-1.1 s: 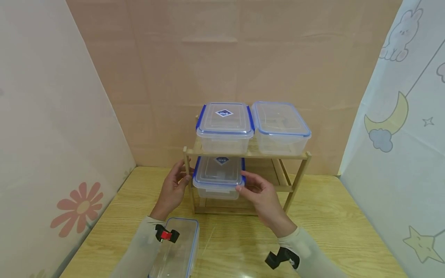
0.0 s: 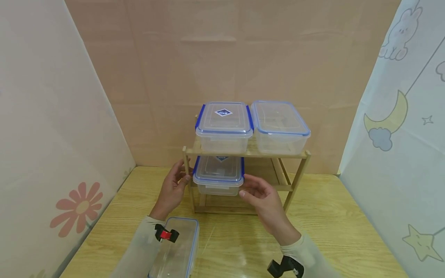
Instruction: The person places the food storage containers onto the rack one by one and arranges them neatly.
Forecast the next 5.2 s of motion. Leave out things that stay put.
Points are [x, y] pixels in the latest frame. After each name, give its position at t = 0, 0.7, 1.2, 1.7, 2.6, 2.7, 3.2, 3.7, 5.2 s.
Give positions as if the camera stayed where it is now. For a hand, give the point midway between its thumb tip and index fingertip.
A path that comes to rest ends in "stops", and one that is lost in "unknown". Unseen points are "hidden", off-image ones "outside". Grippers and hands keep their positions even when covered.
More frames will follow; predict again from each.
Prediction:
clear container with light blue rim: [175, 250] [175, 250] [175, 250] [175, 250] [175, 250] [175, 250] [174, 249] [177, 250] [204, 243]
right hand: [246, 186] [235, 212] [220, 229] [206, 249] [193, 268] [192, 269] [190, 270] [194, 268] [225, 262]

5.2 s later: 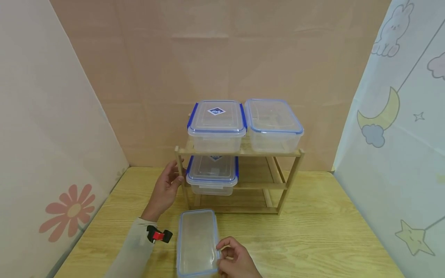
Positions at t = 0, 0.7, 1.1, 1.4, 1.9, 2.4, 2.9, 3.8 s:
clear container with light blue rim: [198, 244] [212, 239] [221, 234] [234, 228] [254, 219] [267, 201] [264, 186] [261, 174]
right hand: [219, 263] [237, 257] [248, 254] [264, 249] [288, 240] [300, 221] [292, 200] [282, 183]

